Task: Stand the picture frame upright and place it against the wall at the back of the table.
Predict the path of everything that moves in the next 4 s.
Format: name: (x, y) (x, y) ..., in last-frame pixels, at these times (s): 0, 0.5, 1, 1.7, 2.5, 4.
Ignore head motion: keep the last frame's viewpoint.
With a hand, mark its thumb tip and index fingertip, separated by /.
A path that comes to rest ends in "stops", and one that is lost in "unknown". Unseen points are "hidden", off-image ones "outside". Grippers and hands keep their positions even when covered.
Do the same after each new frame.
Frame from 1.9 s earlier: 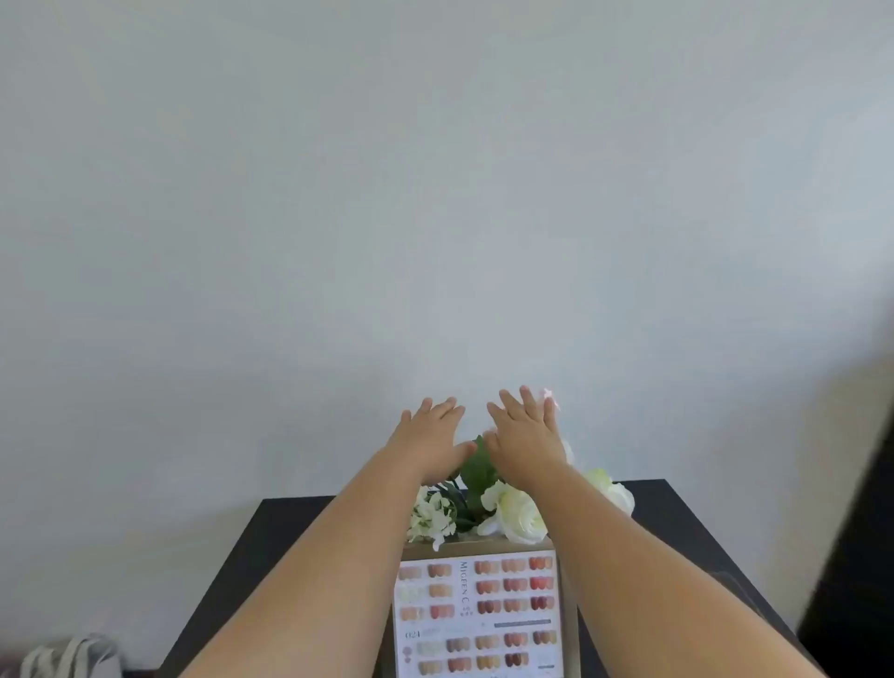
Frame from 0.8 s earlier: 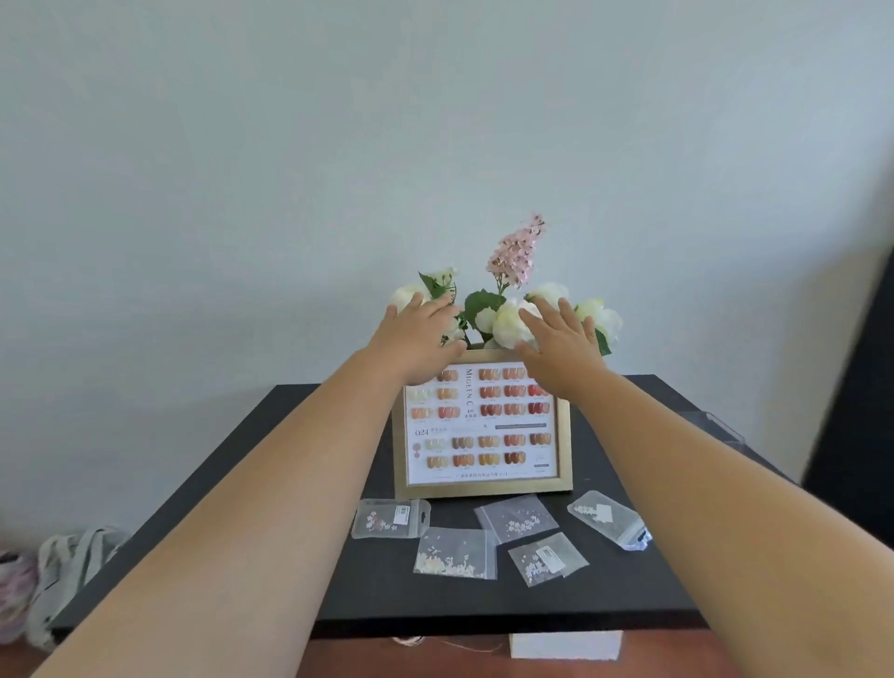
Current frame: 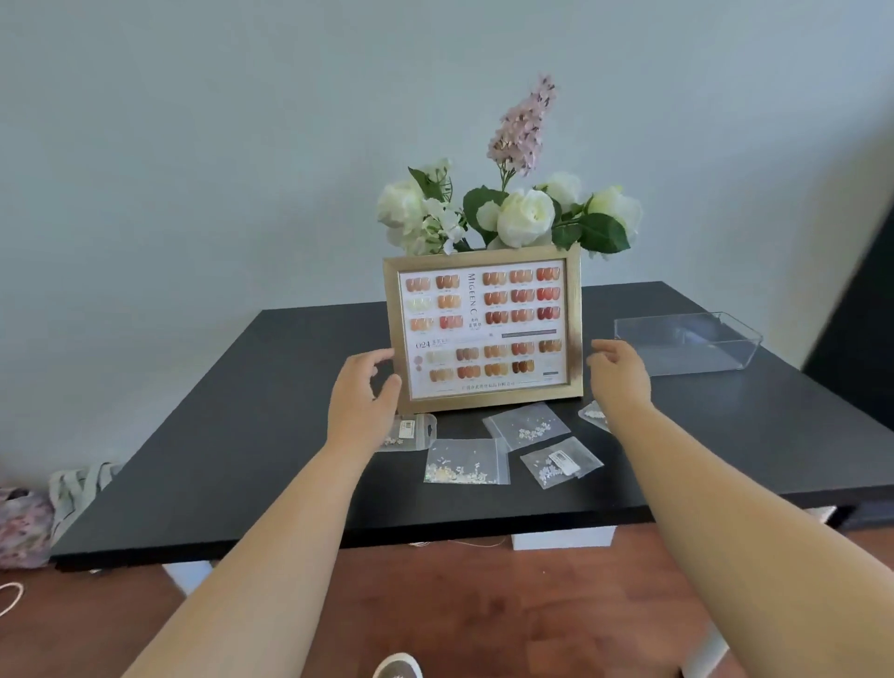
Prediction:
gold picture frame with nail color chart: (485, 328) (482, 332) (440, 326) (311, 314) (319, 276) (336, 273)
left hand: (394, 374)/(394, 350) (402, 366)/(388, 325) (355, 355)/(345, 322) (245, 356)/(227, 323) (263, 308)/(249, 286) (287, 341)/(264, 307)
right hand: (598, 357)/(595, 341) (582, 356)/(579, 343) (538, 358)/(537, 343) (412, 334)/(408, 317) (397, 299)/(396, 286) (409, 304)/(422, 292)

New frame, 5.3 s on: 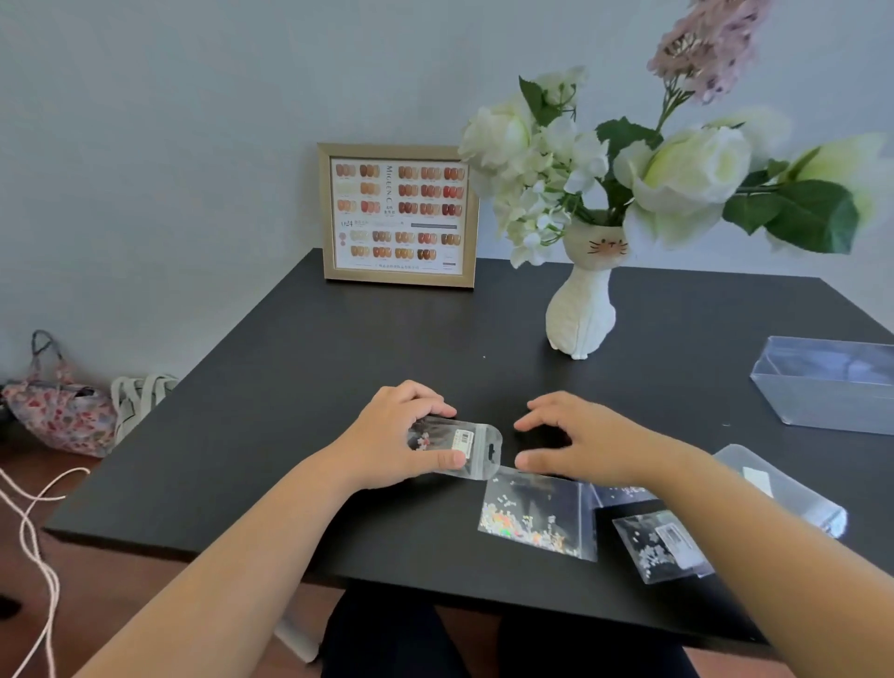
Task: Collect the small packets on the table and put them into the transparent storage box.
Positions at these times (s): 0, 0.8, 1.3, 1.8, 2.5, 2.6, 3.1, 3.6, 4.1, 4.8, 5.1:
small zip pouch of colorful charms: (454, 447) (445, 427) (460, 422) (700, 375) (886, 349) (871, 366) (856, 402) (856, 402) (856, 402) (856, 402) hidden
clear bag of iridescent sequins: (539, 513) (529, 511) (566, 514) (891, 381) outside outside outside hidden hidden hidden hidden
clear bag of pale flower charms: (622, 493) (622, 493) (622, 493) (622, 493) (622, 493) (622, 493) (622, 493) (622, 493) (650, 474) (875, 378) outside
frosted zip pouch of white charms: (782, 491) (782, 491) (782, 491) (782, 491) (782, 491) (782, 491) (782, 491) (782, 491) (770, 493) outside outside
left hand: (463, 459)/(458, 414) (464, 455)/(435, 418) (461, 425)/(451, 409) (694, 366)/(726, 364) (877, 333)/outside (863, 341)/(893, 338) (864, 345)/(871, 352) (736, 436)/(743, 411) (629, 507)/(585, 456) (828, 360)/(848, 371) (862, 337)/(887, 336)
right hand: (517, 460)/(509, 427) (518, 546)/(540, 486) (560, 516)/(557, 514) (871, 379)/(864, 362) outside/(888, 365) outside/(892, 345) outside (830, 460)/(806, 435) (786, 522)/(787, 471) outside outside

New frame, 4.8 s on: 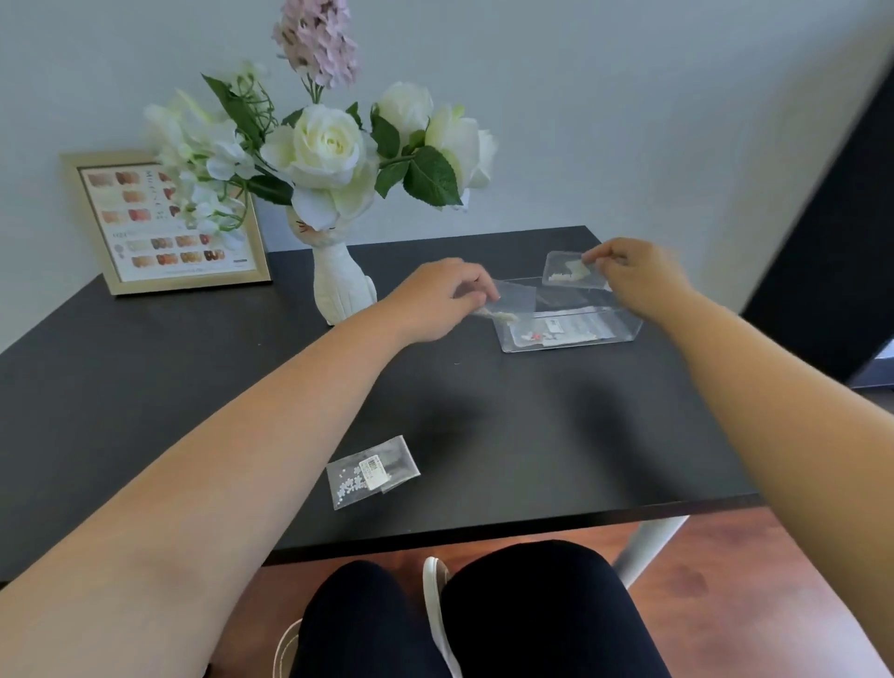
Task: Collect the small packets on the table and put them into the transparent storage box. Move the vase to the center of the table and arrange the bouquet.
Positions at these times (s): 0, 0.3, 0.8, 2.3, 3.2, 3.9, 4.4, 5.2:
clear bag of pale flower charms: (503, 302) (549, 280) (544, 323) hidden hidden hidden hidden hidden
small labeled bag of silver charms: (372, 471) (372, 471) (372, 471) (479, 351) (556, 327) hidden hidden hidden
frosted zip pouch of white charms: (577, 271) (590, 304) (576, 324) hidden hidden hidden hidden hidden
left hand: (484, 294)/(498, 300) (521, 271)/(541, 267) (517, 284)/(519, 271) (501, 351)/(487, 328) (549, 298)/(552, 272) (536, 314)/(526, 294) (448, 339)/(431, 302) (310, 324)/(303, 307)
right hand: (599, 260)/(581, 263) (597, 290)/(576, 294) (621, 296)/(610, 285) (597, 330)/(587, 304) (607, 330)/(605, 301) (612, 328)/(613, 299) (558, 362)/(537, 350) (412, 334)/(399, 326)

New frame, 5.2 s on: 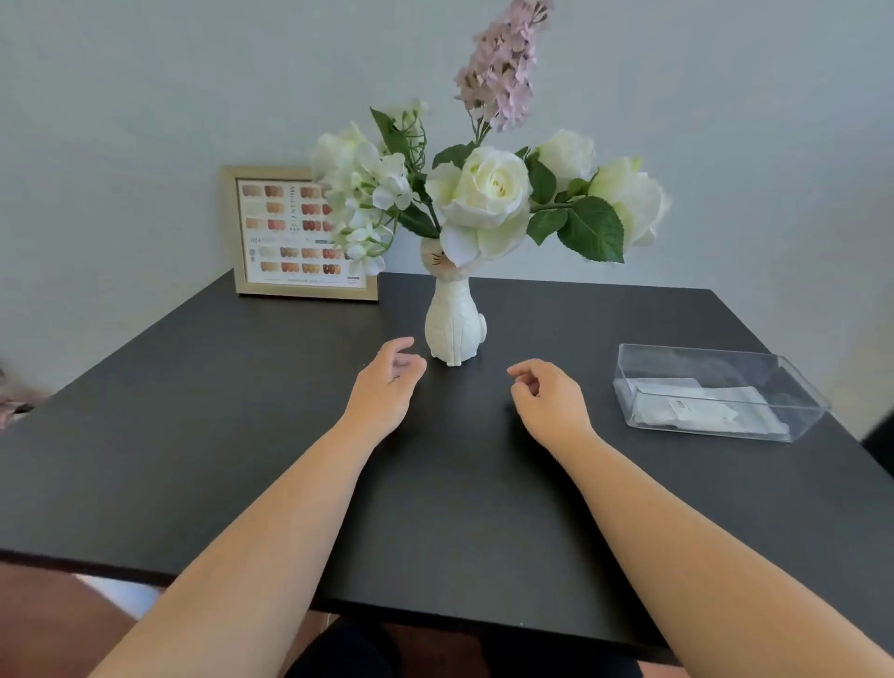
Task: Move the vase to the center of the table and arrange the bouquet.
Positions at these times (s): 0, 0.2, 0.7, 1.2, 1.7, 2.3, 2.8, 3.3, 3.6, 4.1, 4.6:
white cat-shaped vase: (453, 308) (453, 308) (450, 308) (463, 292) (466, 272) (459, 253) stops
bouquet of white and pink flowers: (485, 175) (485, 175) (486, 189) (502, 174) (506, 173) (503, 164) (503, 164) (497, 157) (495, 156) stops
left hand: (421, 357)/(415, 338) (434, 338)/(427, 317) (442, 331)/(434, 304) (456, 318)/(447, 292) (463, 302)/(455, 276) (443, 274)/(431, 249) (437, 206)/(397, 147) (454, 200)/(451, 163) (462, 201)/(454, 160) (457, 205)/(451, 163) (483, 175)/(478, 119)
right hand: (521, 385)/(508, 374) (498, 354)/(494, 334) (481, 352)/(481, 317) (479, 334)/(498, 304) (478, 325)/(507, 288) (496, 317)/(501, 286) (490, 214)/(502, 146) (493, 155)/(488, 131) (489, 147)/(484, 136) (489, 148)/(485, 142) (557, 229)/(582, 182)

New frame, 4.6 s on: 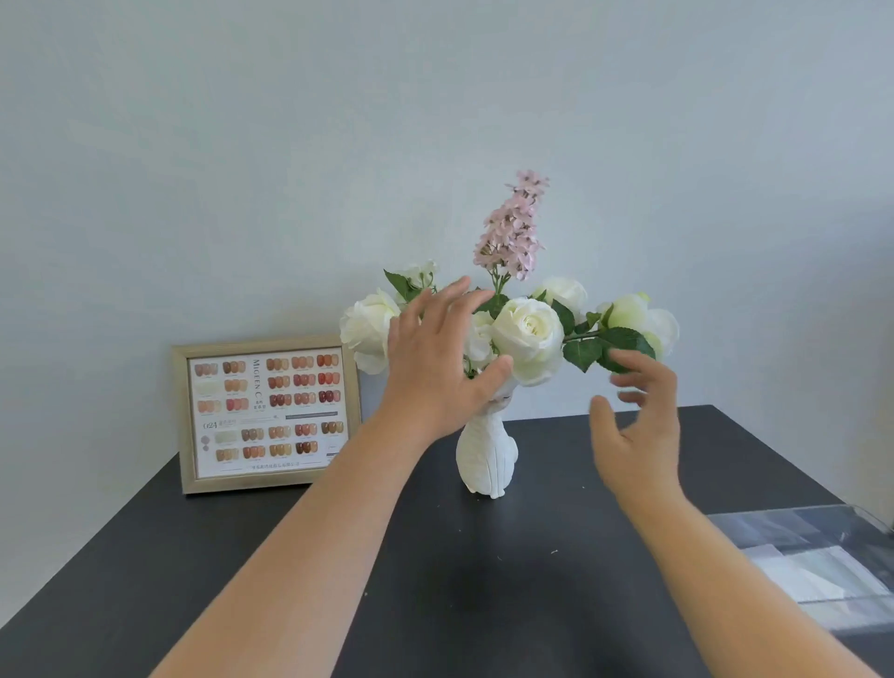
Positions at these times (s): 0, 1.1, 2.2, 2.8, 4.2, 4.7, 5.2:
bouquet of white and pink flowers: (503, 316) (470, 316) (476, 327) (480, 326) (474, 330) (476, 333) (483, 331)
left hand: (506, 355)/(486, 293) (520, 391)/(533, 348) (418, 315)/(392, 281) (430, 313)/(432, 301) (434, 309)/(427, 300) (408, 289)/(398, 271) (402, 303)/(395, 285)
right hand: (594, 400)/(617, 352) (499, 294)/(513, 262) (562, 322)/(551, 319) (568, 307)/(538, 306) (470, 295)/(471, 269) (481, 301)/(486, 274) (490, 302)/(495, 276)

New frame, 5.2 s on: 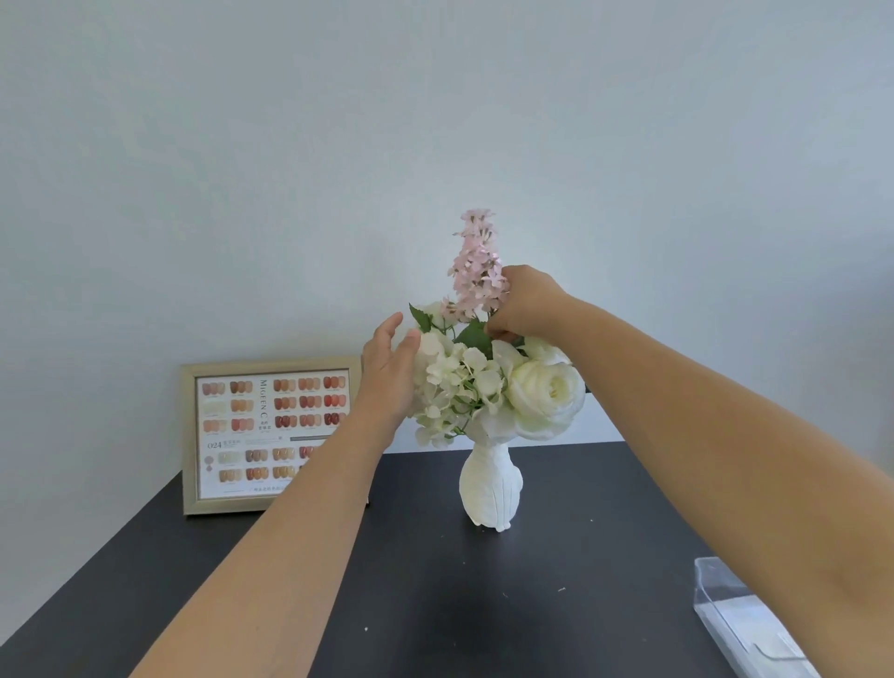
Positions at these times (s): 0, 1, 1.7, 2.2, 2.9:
left hand: (409, 329)/(402, 310) (458, 363)/(457, 302) (429, 381)/(402, 339) (482, 421)/(454, 402) (471, 444)/(446, 393)
right hand: (497, 330)/(502, 304) (507, 331)/(519, 307) (540, 397)/(538, 360) (527, 432)/(527, 403) (538, 438)/(556, 380)

